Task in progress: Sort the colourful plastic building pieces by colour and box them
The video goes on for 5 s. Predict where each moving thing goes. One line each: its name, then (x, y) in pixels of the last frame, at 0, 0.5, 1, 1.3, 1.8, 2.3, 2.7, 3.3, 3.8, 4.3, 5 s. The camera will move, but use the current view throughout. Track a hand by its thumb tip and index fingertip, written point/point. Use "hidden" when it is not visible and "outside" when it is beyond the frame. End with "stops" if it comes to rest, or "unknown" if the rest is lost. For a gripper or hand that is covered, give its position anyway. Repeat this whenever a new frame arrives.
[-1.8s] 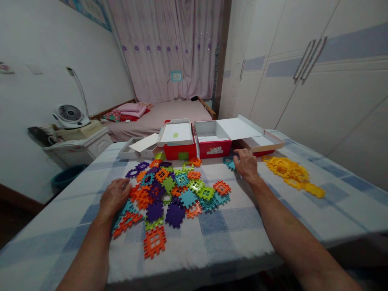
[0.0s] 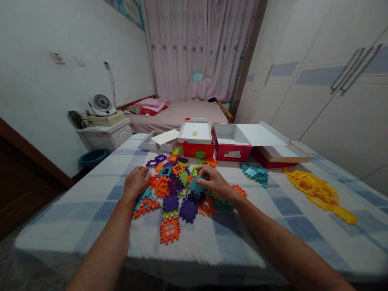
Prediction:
solid teal square piece: (196, 185) (242, 169) (261, 184) (261, 184) (261, 184) (261, 184) hidden hidden hidden hidden hidden
teal toothed piece: (223, 205) (223, 205) (223, 205) (223, 205) (221, 201) (224, 204) (258, 181) hidden hidden hidden hidden
teal window piece: hidden hidden hidden hidden hidden hidden (234, 202) (234, 202) (235, 179) (243, 178) (241, 180)
lime green toothed piece: (220, 194) (220, 194) (217, 194) (216, 183) (218, 186) stops
right hand: (197, 181)/(202, 180) (242, 164)/(246, 167) (219, 198)/(217, 187) (222, 189)/(223, 186) (219, 211)/(218, 193) (227, 202)/(223, 196) (262, 172)/(261, 163) (237, 212)/(226, 193) (236, 187)/(234, 178) (242, 179)/(242, 167) (172, 179)/(167, 170)

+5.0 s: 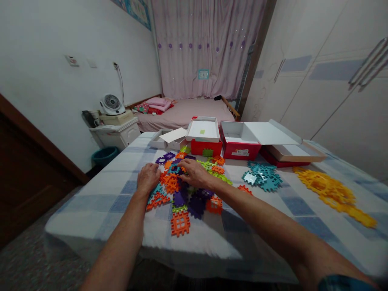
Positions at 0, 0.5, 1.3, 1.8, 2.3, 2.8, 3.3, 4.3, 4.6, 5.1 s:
teal frame piece: (175, 168) (175, 165) (252, 172) hidden hidden hidden hidden hidden hidden hidden
bunch of teal pieces: (158, 192) (158, 192) (158, 192) (158, 192) (158, 192) (158, 192) (158, 192) (151, 196) (151, 197) (149, 192)
left hand: (159, 169)/(159, 167) (158, 169)/(159, 167) (174, 165)/(172, 162) (184, 168)/(182, 168) (193, 184)/(193, 176) (212, 181)/(210, 173) (215, 183)/(217, 179) (150, 197)/(146, 188) (150, 208)/(151, 190) (144, 196)/(144, 182)
right hand: (182, 175)/(177, 167) (174, 171)/(174, 161) (252, 176)/(248, 169) (251, 177)/(247, 171) (251, 177)/(247, 171) (247, 179)/(246, 171) (251, 178)/(249, 171) stops

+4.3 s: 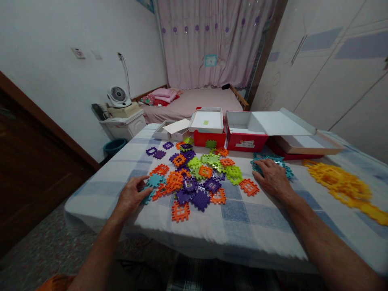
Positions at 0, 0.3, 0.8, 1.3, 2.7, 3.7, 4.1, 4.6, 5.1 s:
bunch of teal pieces: (153, 184) (153, 185) (151, 181) (156, 179) (164, 180) (169, 178) (163, 171) (165, 157) (245, 173)
left hand: (153, 186)/(150, 177) (153, 195)/(154, 179) (147, 184)/(147, 171) (158, 180)/(157, 169) (166, 179)/(169, 171) (169, 186)/(175, 178) (166, 176)/(164, 168) (171, 163)/(165, 155) (246, 178)/(242, 169)
right hand: (255, 170)/(254, 163) (255, 170)/(254, 163) (255, 170)/(254, 163) (255, 170)/(253, 163) (255, 171)/(253, 163) (255, 171)/(253, 163) (255, 171)/(253, 163) (255, 172)/(252, 164) (283, 158)/(279, 154)

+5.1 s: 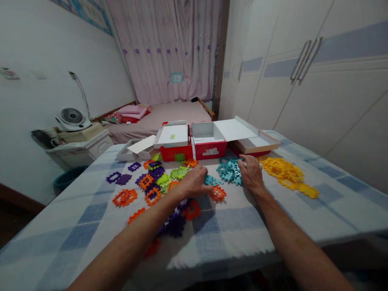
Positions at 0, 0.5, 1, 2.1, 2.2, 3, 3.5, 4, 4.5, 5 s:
orange window piece: (218, 194) (218, 194) (218, 194) (210, 173) (205, 170) (203, 164) (194, 162) (195, 162) (193, 171) (233, 170)
bunch of teal pieces: (212, 180) (215, 166) (215, 166) hidden hidden hidden hidden hidden hidden hidden
left hand: (212, 186)/(208, 177) (193, 165)/(192, 157) (113, 182)/(114, 180) (119, 182)/(112, 178) (120, 182)/(118, 180) stops
right hand: (240, 160)/(237, 156) (229, 165)/(229, 157) (220, 173)/(217, 168) (207, 177)/(202, 168) (202, 172)/(197, 165) (201, 165)/(198, 163) (192, 163)/(193, 164) (195, 165)/(195, 159) (191, 173)/(191, 172) (232, 169)/(230, 166)

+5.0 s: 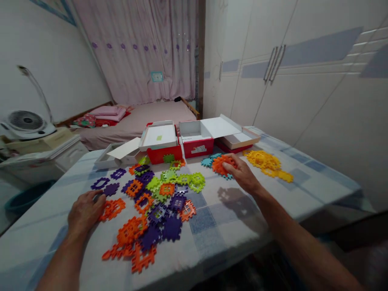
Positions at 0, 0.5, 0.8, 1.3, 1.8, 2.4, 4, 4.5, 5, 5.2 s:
orange window piece: (223, 166) (253, 191) (253, 191) (253, 191) (255, 181) (266, 185) stops
yellow toothed pieces: (285, 176) (281, 173) (268, 164) (262, 158) (266, 159) stops
bunch of orange frame pieces: hidden hidden hidden hidden hidden hidden (132, 170) (138, 171) (135, 177) (130, 182)
left hand: (103, 193)/(102, 192) (103, 192)/(100, 193) (103, 191)/(101, 193) (103, 194)/(101, 193) (103, 195)/(103, 192) (103, 195)/(103, 191) (127, 173)/(129, 171) (143, 173)/(143, 169) (131, 175)/(135, 169) (126, 181)/(133, 174)
right hand: (223, 164)/(221, 162) (269, 174)/(282, 164) (258, 167)/(275, 156) (251, 163)/(254, 154) (253, 183)/(249, 178) (167, 194)/(157, 192) (197, 173)/(194, 175) stops

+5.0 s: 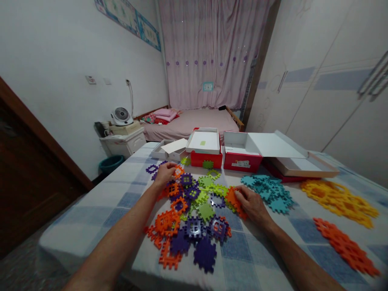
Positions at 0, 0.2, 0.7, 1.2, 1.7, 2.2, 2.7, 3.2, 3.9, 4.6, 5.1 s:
stack of orange pieces: (235, 200) (236, 200) (238, 200) (240, 197) (232, 198) (191, 204) (176, 208) (175, 200) (199, 183) (354, 237) (367, 241)
bunch of orange frame pieces: (178, 172) (174, 176) (170, 189) (154, 193) (156, 193) (159, 199) (161, 199) (154, 197) (192, 191) (345, 241) (362, 246)
left hand: (175, 170)/(178, 166) (171, 174)/(176, 169) (175, 192)/(175, 181) (157, 188)/(154, 190) (159, 190)/(157, 185) (163, 195)/(159, 189) (162, 199)/(160, 190) (158, 194)/(155, 188) (188, 181)/(191, 176) (182, 188)/(184, 185) (164, 229)/(160, 204)
right hand: (236, 191)/(231, 193) (236, 191)/(232, 193) (239, 189)/(235, 190) (244, 189)/(241, 187) (239, 201)/(234, 192) (197, 207)/(197, 206) (183, 205)/(181, 207) (183, 202)/(178, 195) (198, 184)/(200, 178) (331, 214)/(333, 211) (358, 226)/(371, 220)

